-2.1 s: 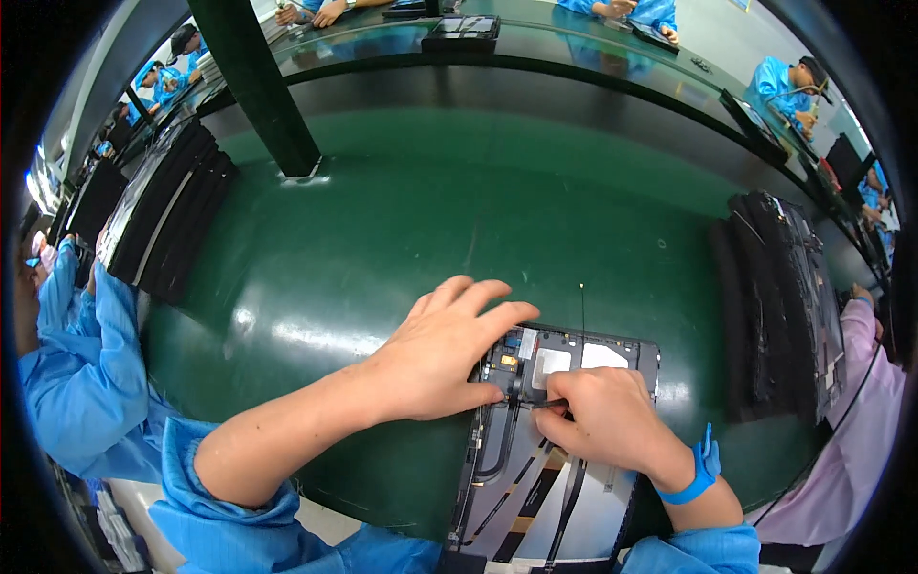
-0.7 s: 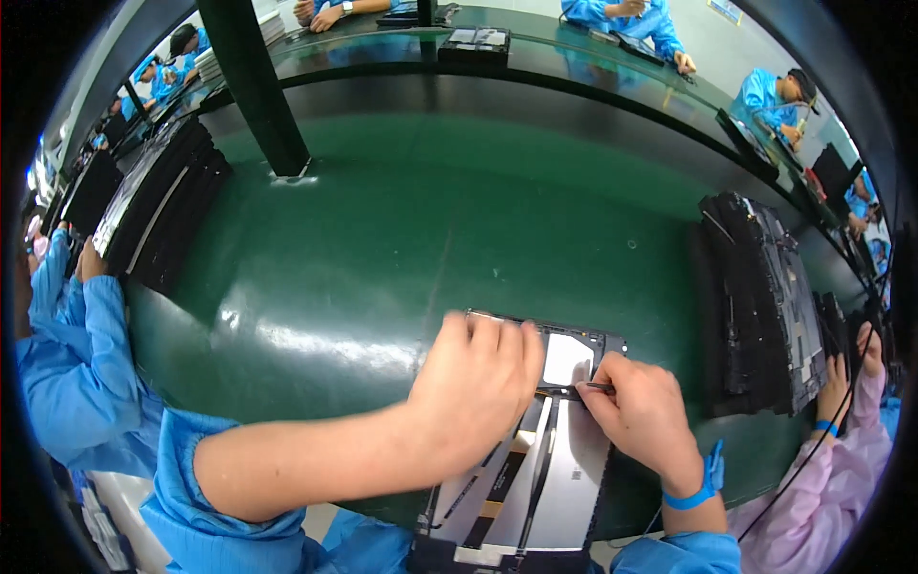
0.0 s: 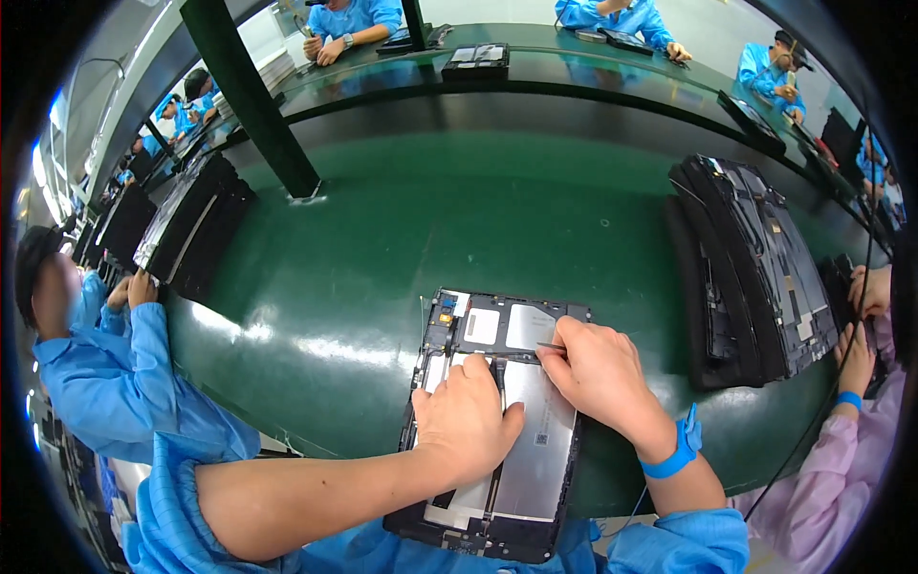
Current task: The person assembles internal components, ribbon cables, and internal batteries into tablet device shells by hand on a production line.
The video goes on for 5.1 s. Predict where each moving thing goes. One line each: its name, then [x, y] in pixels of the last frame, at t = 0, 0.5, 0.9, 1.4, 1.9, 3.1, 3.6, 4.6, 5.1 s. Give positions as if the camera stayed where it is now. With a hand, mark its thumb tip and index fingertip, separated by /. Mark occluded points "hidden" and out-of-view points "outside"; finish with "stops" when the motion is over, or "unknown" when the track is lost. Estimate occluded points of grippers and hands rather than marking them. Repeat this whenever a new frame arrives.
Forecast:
thin black tweezers: [552, 347] [549, 365] [585, 361] [602, 363] [594, 361] [575, 330] [632, 349] [591, 362] [589, 376]
left hand: [520, 411]/[470, 371] [520, 372]/[470, 307] [546, 442]/[532, 378] [546, 446]/[547, 382] [541, 442]/[552, 383] [554, 433]/[553, 362] [548, 437]/[556, 370] [558, 440]/[557, 366] [555, 443]/[557, 368]
right hand: [547, 349]/[566, 354] [547, 369]/[561, 366] [564, 372]/[580, 368] [576, 381]/[597, 381] [577, 378]/[597, 380] [575, 369]/[586, 352] [594, 376]/[602, 373] [597, 369]/[606, 357] [586, 384]/[601, 380]

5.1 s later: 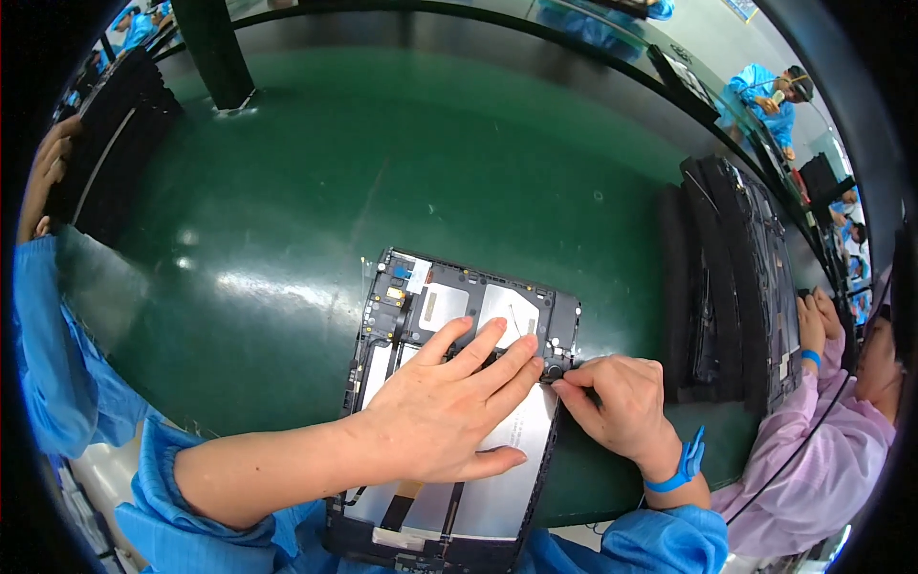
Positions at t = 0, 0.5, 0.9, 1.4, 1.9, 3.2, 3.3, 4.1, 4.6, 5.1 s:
open tablet shell on black foam pad: [456, 409] [455, 408] [456, 407] [455, 412] [459, 411] [464, 420] [466, 420] [440, 453] [432, 451] [433, 448]
thin black tweezers: [562, 379] [558, 381] [558, 379] [579, 365] [573, 370] hidden hidden hidden [394, 469] [385, 460]
left hand: [518, 455]/[527, 366] [518, 450]/[528, 366] [519, 454]/[530, 366] [525, 448]/[537, 360] [527, 447]/[536, 361] [388, 442]/[372, 367] [332, 442]/[312, 389] [380, 482]/[367, 439] stops
right hand: [556, 387]/[577, 386] [555, 387]/[575, 388] [563, 387]/[583, 387] [569, 372]/[587, 373] [574, 372]/[595, 375] [579, 372]/[592, 350] [562, 391]/[572, 365] [396, 444]/[389, 424] [406, 464]/[393, 460] [395, 458]/[390, 446]

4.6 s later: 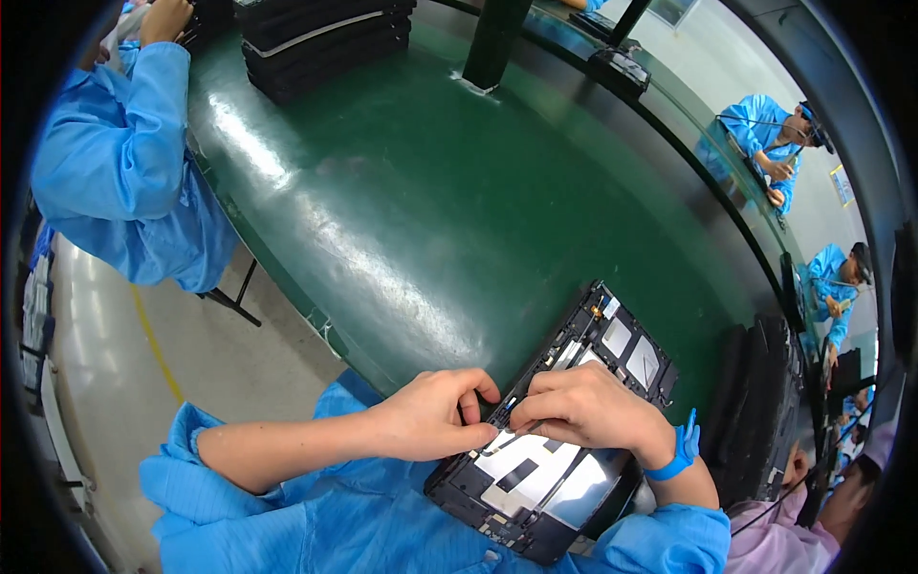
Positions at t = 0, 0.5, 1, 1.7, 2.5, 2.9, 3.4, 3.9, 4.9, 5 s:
open tablet shell on black foam pad: [556, 428] [558, 426] [561, 424] [568, 421] [567, 419] [563, 415] [565, 413] [553, 415] [539, 418] [540, 418]
thin black tweezers: [516, 433] [516, 422] [535, 369] [538, 361] [544, 358] [536, 356] [587, 325] [571, 298] stops
left hand: [493, 436]/[487, 407] [488, 439]/[487, 406] [486, 440]/[483, 406] [493, 459]/[509, 408] [490, 453]/[512, 400] [476, 451]/[504, 396] [483, 458]/[505, 404] [533, 356]/[528, 329] [536, 332]/[527, 314] [535, 332]/[527, 314]
right hand: [528, 433]/[522, 425] [526, 423]/[527, 412] [530, 393]/[546, 385] [531, 393]/[550, 384] [533, 386]/[552, 378] [538, 382]/[546, 373] [573, 341]/[578, 335] [571, 331]/[580, 329] [556, 323]/[567, 312] [562, 319]/[573, 302]

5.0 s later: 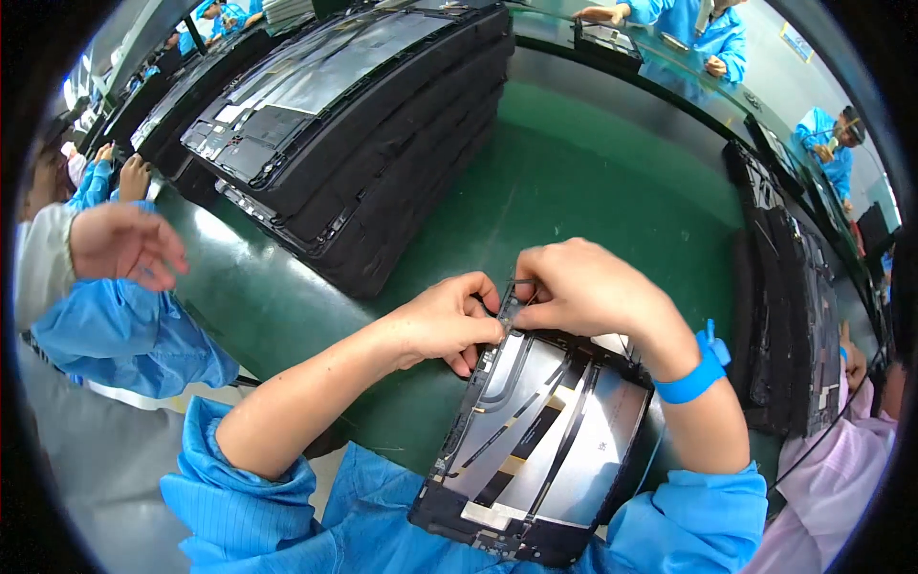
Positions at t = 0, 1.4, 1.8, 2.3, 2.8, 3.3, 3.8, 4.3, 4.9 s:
open tablet shell on black foam pad: [534, 423] [565, 417] [562, 418] [555, 419] [561, 422] [561, 424] [564, 424] [589, 414] [564, 422]
thin black tweezers: [522, 283] [573, 345] [562, 352] [553, 349] [548, 368] [537, 386] [566, 343] [592, 301] [569, 288]
left hand: [500, 337]/[491, 316] [540, 340]/[524, 319] [538, 337]/[524, 318] [530, 337]/[513, 318] [535, 339]/[521, 321] [537, 337]/[523, 320] [540, 335]/[526, 319] [558, 339]/[539, 323] [537, 348]/[526, 322]
right hand: [523, 314]/[531, 289] [569, 357]/[583, 345] [561, 361]/[577, 350] [562, 354]/[580, 347] [552, 376]/[580, 368] [543, 389]/[570, 384] [563, 332]/[577, 323] [587, 315]/[585, 293] [557, 322]/[570, 311]

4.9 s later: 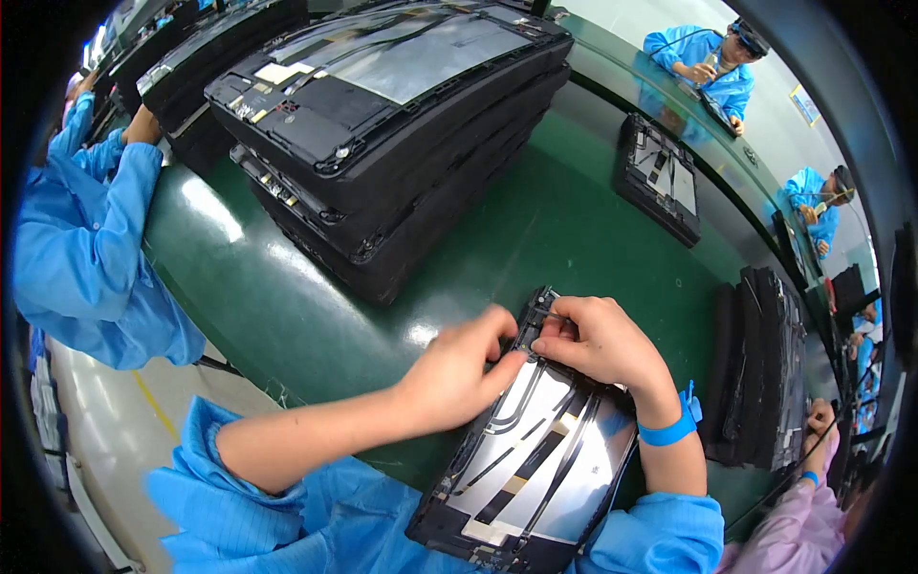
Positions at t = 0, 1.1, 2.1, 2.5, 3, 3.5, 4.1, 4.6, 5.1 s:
open tablet shell on black foam pad: [534, 442] [552, 430] [688, 194] [606, 114] outside stops
stack of tablet shells on foam pads: [390, 194] [390, 194] [390, 194] [390, 194] [390, 194] [393, 184] [432, 198] [391, 238] [428, 181]
left hand: [516, 369]/[508, 343] [438, 512]/[404, 429] [557, 281]/[542, 254] [590, 380]/[591, 344] [152, 189]/[181, 193] [316, 140]/[342, 142] [343, 160]/[368, 155] [338, 179]/[408, 136] [327, 192]/[356, 145]
right hand: [538, 347]/[551, 338] [649, 359]/[663, 354] [715, 270]/[705, 255] [646, 142]/[646, 155] [583, 220]/[557, 229] [483, 233]/[470, 230] [525, 236]/[511, 234] [520, 245]/[507, 236] [499, 255]/[489, 243]

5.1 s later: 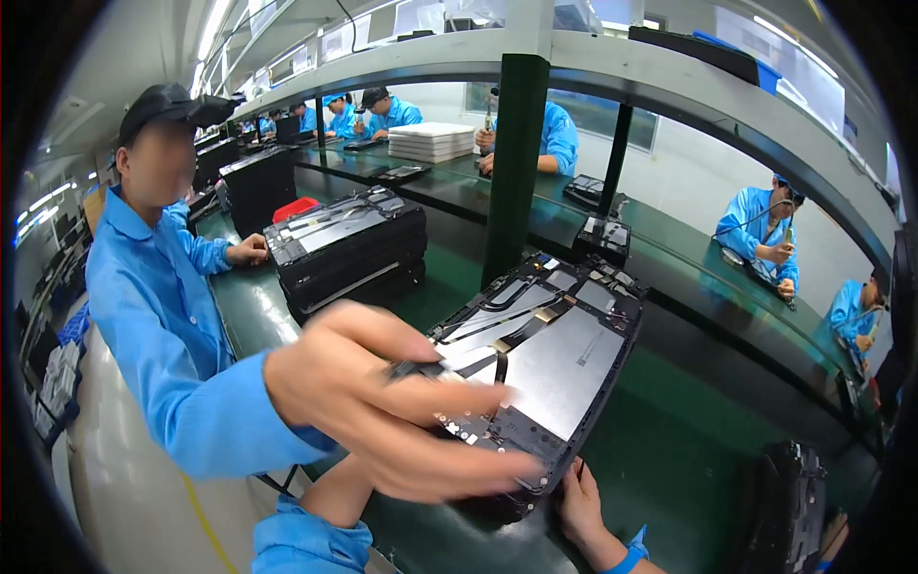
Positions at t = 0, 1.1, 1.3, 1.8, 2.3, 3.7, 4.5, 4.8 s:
stack of tablet shells on foam pads: [524, 416] [497, 415] [506, 405] [507, 409] [493, 430] stops
open tablet shell on black foam pad: [531, 352] [531, 352] [531, 352] [531, 352] [539, 367] [578, 290] [588, 298] [587, 298]
left hand: [459, 430]/[486, 406] [403, 387]/[389, 360] [505, 472]/[511, 396] [500, 485]/[532, 410] [443, 360]/[403, 369] [505, 198]/[511, 218] [510, 205]/[514, 225] [512, 204]/[519, 225]
right hand: [568, 465]/[560, 453] [563, 460]/[558, 448] [558, 460]/[556, 446] [561, 449]/[551, 442] [590, 433]/[599, 426] [548, 358]/[548, 356] [557, 336]/[532, 330] [549, 334]/[537, 332]

